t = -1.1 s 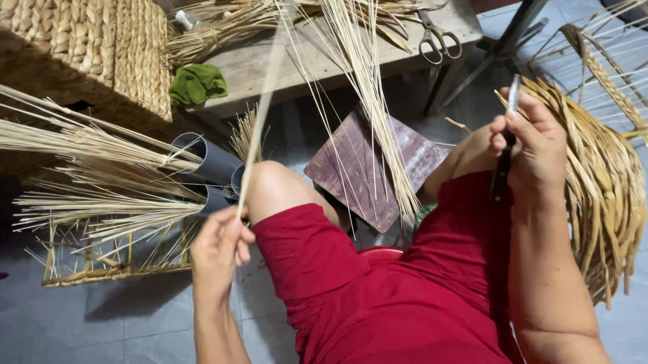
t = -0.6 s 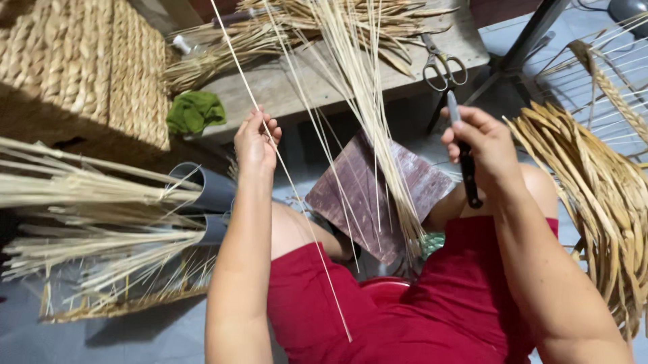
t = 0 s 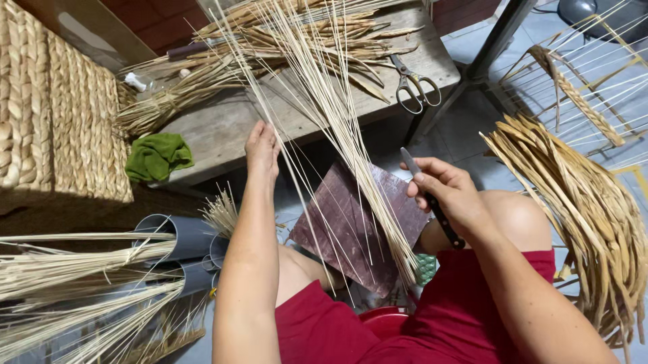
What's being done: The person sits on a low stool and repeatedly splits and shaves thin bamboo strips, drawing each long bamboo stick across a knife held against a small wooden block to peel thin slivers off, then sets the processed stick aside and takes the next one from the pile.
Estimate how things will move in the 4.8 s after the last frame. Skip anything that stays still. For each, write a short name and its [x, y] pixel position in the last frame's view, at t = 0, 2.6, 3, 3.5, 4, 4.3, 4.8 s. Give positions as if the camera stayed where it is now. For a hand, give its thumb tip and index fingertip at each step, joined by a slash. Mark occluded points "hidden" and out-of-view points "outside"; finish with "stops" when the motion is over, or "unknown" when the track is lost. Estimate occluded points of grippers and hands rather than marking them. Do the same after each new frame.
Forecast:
black-handled knife: [430, 198] [329, 165] [345, 136] [440, 95] [449, 92] [447, 95] [414, 138]
thin bamboo strip: hidden hidden hidden [353, 156] [359, 156] [351, 158] [312, 174]
left hand: [271, 119]/[263, 114] [312, 137]/[321, 137] [331, 125]/[337, 121] [364, 171]/[351, 172] [361, 173]/[357, 174] [353, 167]/[354, 164] [311, 189]/[319, 183]
right hand: [419, 177]/[406, 167] [489, 204]/[494, 127] [363, 158]/[358, 141] [438, 100]/[429, 93] [444, 97]/[435, 90] [445, 97]/[438, 89] [404, 129]/[390, 119]

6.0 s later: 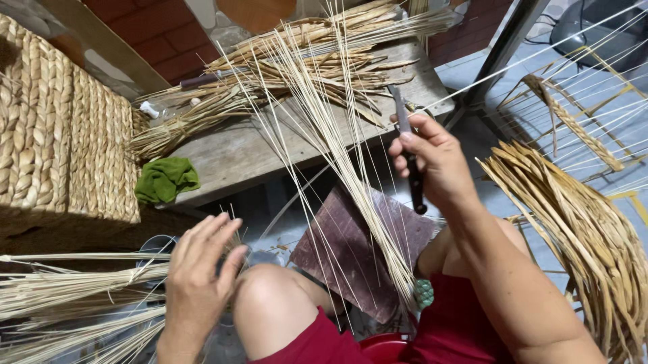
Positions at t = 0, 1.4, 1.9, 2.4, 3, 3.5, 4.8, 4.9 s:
black-handled knife: [408, 149] [410, 181] [496, 155] [381, 213] [460, 173] [504, 166] [459, 192] [408, 215]
thin bamboo strip: [435, 104] [400, 148] [398, 169] [404, 170] [388, 178] [372, 168] [357, 171] [373, 176]
left hand: [243, 246]/[234, 217] [304, 218]/[309, 212] [281, 236]/[287, 232] [322, 223]/[327, 219] [310, 227]/[315, 222] [312, 220]/[317, 216] [321, 217]/[327, 210] [332, 218]/[339, 211]
right hand: [396, 141]/[389, 127] [405, 165]/[394, 149] [502, 131]/[496, 110] [379, 206]/[364, 187] [460, 156]/[451, 140] [500, 142]/[492, 120] [458, 172]/[446, 149] [403, 206]/[388, 182]

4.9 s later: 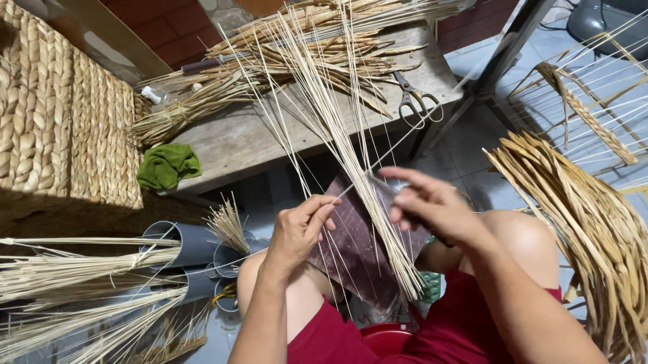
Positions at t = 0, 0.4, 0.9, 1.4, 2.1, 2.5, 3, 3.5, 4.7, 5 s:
black-handled knife: [410, 205] [390, 210] [483, 164] [426, 208] [461, 172] [516, 157] [384, 214] [456, 174] [492, 166] [485, 176]
thin bamboo strip: [375, 165] [391, 171] [372, 182] [372, 177] [376, 183] [379, 184] [397, 179] [380, 186] [379, 185] [365, 169]
left hand: [332, 207]/[339, 201] [333, 213]/[341, 211] [309, 216]/[318, 215] [327, 212]/[335, 210] [317, 217]/[326, 217] [315, 215]/[323, 215] [343, 214]/[350, 212] [319, 219]/[328, 218] [313, 219]/[322, 220] [318, 209]/[326, 208]
right hand: [405, 197]/[390, 171] [385, 198]/[372, 184] [484, 144]/[481, 125] [415, 185]/[404, 163] [461, 154]/[454, 140] [530, 133]/[526, 117] [386, 205]/[372, 187] [457, 157]/[446, 146] [493, 146]/[487, 131] [480, 156]/[471, 132]

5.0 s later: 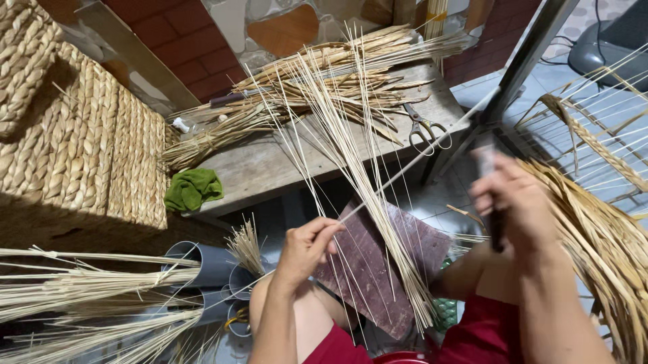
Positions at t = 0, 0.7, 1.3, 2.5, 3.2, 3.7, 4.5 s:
black-handled knife: [492, 197] [407, 226] [418, 238] [410, 229] [443, 207] [402, 230] [447, 205]
thin bamboo strip: [380, 190] [408, 191] [413, 192] [433, 188] [425, 189] [418, 196] [421, 193]
left hand: [336, 227]/[344, 227] [352, 232]/[359, 231] [358, 230]/[366, 228] [365, 233]/[369, 228] [358, 234]/[362, 231] [363, 234]/[366, 229] [350, 241]/[352, 239]
right hand: [487, 179]/[477, 157] [408, 211]/[397, 198] [411, 217]/[401, 200] [413, 215]/[401, 201] [442, 195]/[434, 180] [404, 220]/[392, 206] [442, 191]/[435, 179]

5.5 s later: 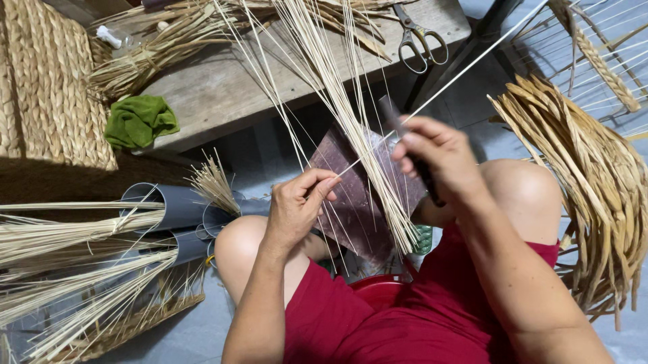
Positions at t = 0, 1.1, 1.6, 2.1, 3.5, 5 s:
black-handled knife: [411, 151] [393, 168] [369, 184] [424, 145] [474, 123] [466, 131]
thin bamboo strip: [405, 121] [395, 126] [399, 133] [415, 115] [465, 94] [299, 140]
left hand: [332, 180]/[336, 178] [331, 178]/[332, 177] [333, 179]/[333, 177] [327, 178]/[324, 173] [292, 223]/[301, 220] [338, 186]/[326, 169]
right hand: [411, 137]/[400, 123] [390, 151]/[379, 137] [367, 170]/[353, 157] [419, 129]/[409, 114] [473, 102]/[465, 83] [466, 109]/[450, 95]

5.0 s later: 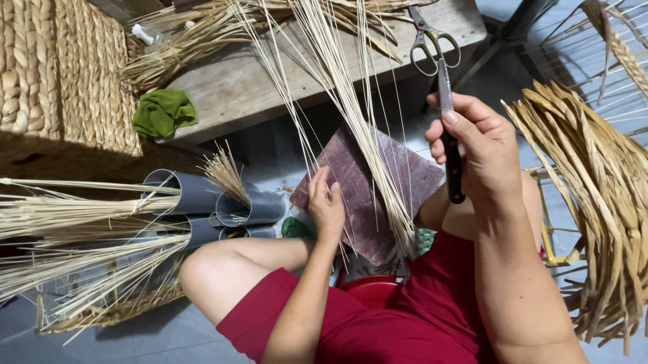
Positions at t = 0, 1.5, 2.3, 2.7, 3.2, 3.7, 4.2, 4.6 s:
black-handled knife: [450, 133] [451, 128] [447, 129] [444, 129] [454, 129] [441, 141] [393, 173] [369, 185]
small bunch of bamboo strips: [297, 123] [299, 114] [285, 119] stops
thin bamboo strip: hidden hidden [338, 93] [338, 93] [338, 107] [337, 133] [361, 174] [356, 167]
left hand: [336, 182]/[326, 166] [321, 131]/[293, 122] [298, 119]/[294, 114] [335, 114]/[328, 108] [343, 108]/[345, 106] [334, 128]/[344, 122] [332, 214]/[338, 208] [324, 209]/[331, 203]
right hand: [449, 113]/[436, 98] [451, 111]/[436, 98] [448, 113]/[434, 100] [444, 114]/[430, 101] [453, 113]/[439, 100] [435, 128]/[422, 110] [383, 169]/[367, 156] [366, 180]/[350, 167]

